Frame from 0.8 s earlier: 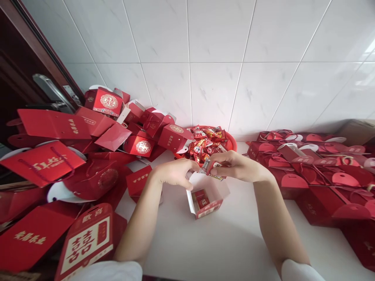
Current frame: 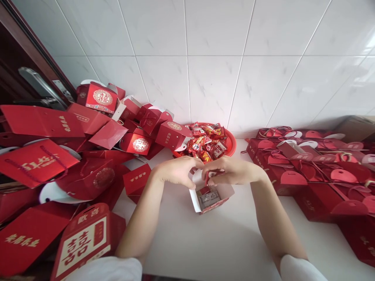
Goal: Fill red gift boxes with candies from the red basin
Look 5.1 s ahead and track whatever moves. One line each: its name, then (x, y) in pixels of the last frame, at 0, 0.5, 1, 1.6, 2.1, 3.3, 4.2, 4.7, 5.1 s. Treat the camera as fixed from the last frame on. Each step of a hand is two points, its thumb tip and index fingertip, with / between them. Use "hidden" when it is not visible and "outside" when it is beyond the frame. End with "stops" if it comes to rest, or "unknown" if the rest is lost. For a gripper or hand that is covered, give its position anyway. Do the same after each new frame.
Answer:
red gift box with cream label: (210, 194) (210, 192) (210, 192) (209, 190) (209, 193) (217, 190) (238, 191) outside outside
left hand: (194, 188)/(204, 181) (194, 187)/(208, 172) (201, 185)/(211, 167) (198, 182)/(213, 165) (200, 183)/(205, 175) (214, 188)/(211, 185) (221, 174)/(218, 170) (217, 174)/(218, 170) (216, 175)/(217, 171)
right hand: (209, 182)/(202, 183) (219, 177)/(208, 175) (224, 208)/(224, 211) (220, 207)/(217, 183) (219, 198)/(213, 187) (214, 195)/(216, 182) (244, 193)/(241, 174) outside unknown

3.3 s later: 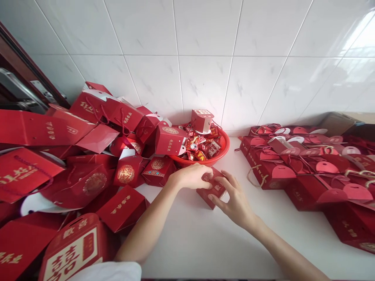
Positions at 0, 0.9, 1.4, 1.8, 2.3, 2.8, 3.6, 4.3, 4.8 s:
red gift box with cream label: (212, 188) (234, 188) (357, 146) (353, 149) (347, 152) stops
red gift box with cord handles: (202, 121) (202, 121) (202, 121) (202, 121) (202, 121) (202, 117) (211, 182) (209, 193) (207, 191)
left hand: (210, 187)/(206, 184) (215, 172)/(213, 168) (212, 173)/(212, 169) (211, 174)/(212, 169) (209, 160)/(211, 154) (196, 153)/(198, 148) (213, 157)/(209, 152) (189, 180)/(207, 174) (187, 180)/(197, 170)
right hand: (210, 193)/(211, 181) (238, 189)/(235, 171) (351, 138)/(358, 133) unknown

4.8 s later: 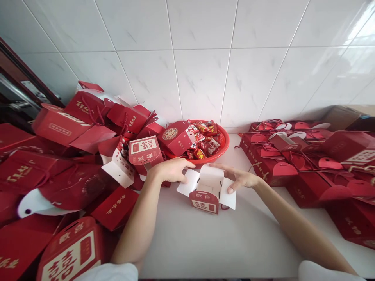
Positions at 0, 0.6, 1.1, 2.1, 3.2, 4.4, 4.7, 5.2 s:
red and yellow snack packet: hidden hidden hidden hidden (177, 126) (177, 134) (178, 134) (189, 143)
small candy in red and clear wrapper: hidden hidden hidden hidden hidden hidden (201, 143) (195, 129)
left hand: (186, 179)/(196, 169) (184, 176)/(196, 170) (186, 177)/(194, 171) (195, 175)/(198, 171) (174, 123)/(175, 127) (171, 124)/(173, 126) (172, 124)/(174, 126) (186, 132)/(191, 133)
right hand: (229, 194)/(208, 165) (224, 191)/(208, 163) (224, 191)/(208, 163) (199, 159)/(201, 153) (196, 146)/(202, 143) (203, 159)/(203, 155) (199, 148)/(203, 147) (197, 133)/(193, 132)

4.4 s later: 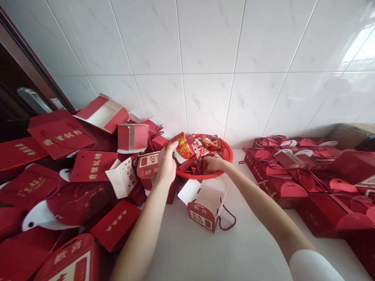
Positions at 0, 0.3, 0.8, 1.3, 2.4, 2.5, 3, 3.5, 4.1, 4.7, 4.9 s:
red and yellow snack packet: (183, 150) (184, 150) (193, 159) (189, 161) (194, 158) (196, 159) (219, 154) (202, 184) (210, 212) (208, 206) (208, 205)
small candy in red and clear wrapper: hidden (206, 158) (200, 147) (200, 151) (208, 202) (208, 202) (208, 202) hidden hidden hidden hidden
left hand: (178, 141)/(180, 142) (179, 141)/(180, 142) (192, 148)/(196, 149) (196, 157)/(196, 150) (190, 159)/(196, 143) (195, 161)/(199, 141) (197, 165)/(199, 154) (195, 206)/(195, 192) (196, 210)/(195, 186) (195, 211)/(193, 185) (196, 212)/(193, 191)
right hand: (207, 175)/(207, 170) (203, 163)/(207, 162) (202, 150)/(198, 148) (207, 154)/(197, 145) (208, 160)/(205, 163) (208, 159)/(206, 158) (220, 159)/(219, 148) (207, 186)/(210, 183) (207, 204)/(201, 213) (214, 198)/(208, 205) (220, 195)/(216, 197)

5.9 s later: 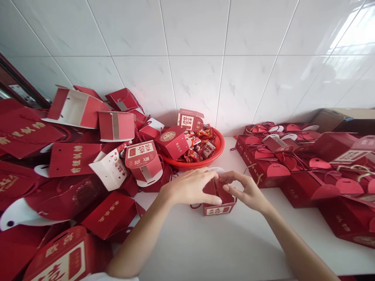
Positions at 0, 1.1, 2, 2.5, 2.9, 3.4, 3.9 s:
red gift box with cord handles: (219, 197) (217, 196) (218, 195) (221, 193) (221, 192) (223, 193) (224, 189)
left hand: (221, 203)/(220, 183) (210, 193)/(216, 178) (214, 194)/(215, 184) (207, 183)/(212, 181) (221, 170)/(225, 162) (230, 175)/(233, 152) (224, 183)/(220, 173)
right hand: (224, 186)/(220, 181) (225, 191)/(222, 189) (234, 175)/(236, 179) (222, 187)/(215, 183) (219, 176)/(218, 177) (216, 170)/(217, 173) (218, 169)/(223, 173)

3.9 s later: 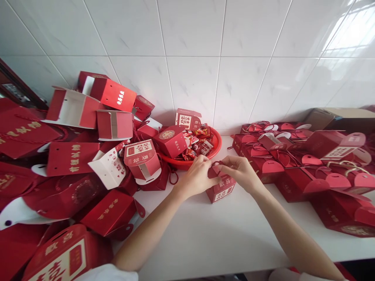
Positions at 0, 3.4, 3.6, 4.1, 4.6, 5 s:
red gift box with cord handles: (221, 185) hidden (373, 158) hidden hidden hidden
red gift box with double-happiness label: (188, 120) (188, 120) (188, 120) (185, 119) (207, 134) (191, 193)
left hand: (221, 179)/(217, 171) (214, 163)/(215, 156) (208, 160)/(210, 153) (198, 156)/(199, 147) (181, 134)/(185, 131) (198, 173)/(201, 173)
right hand: (215, 166)/(220, 170) (320, 110)/(318, 110) (241, 115)/(240, 114) (193, 117)/(193, 119) (232, 140)/(221, 137) (221, 198)/(212, 197)

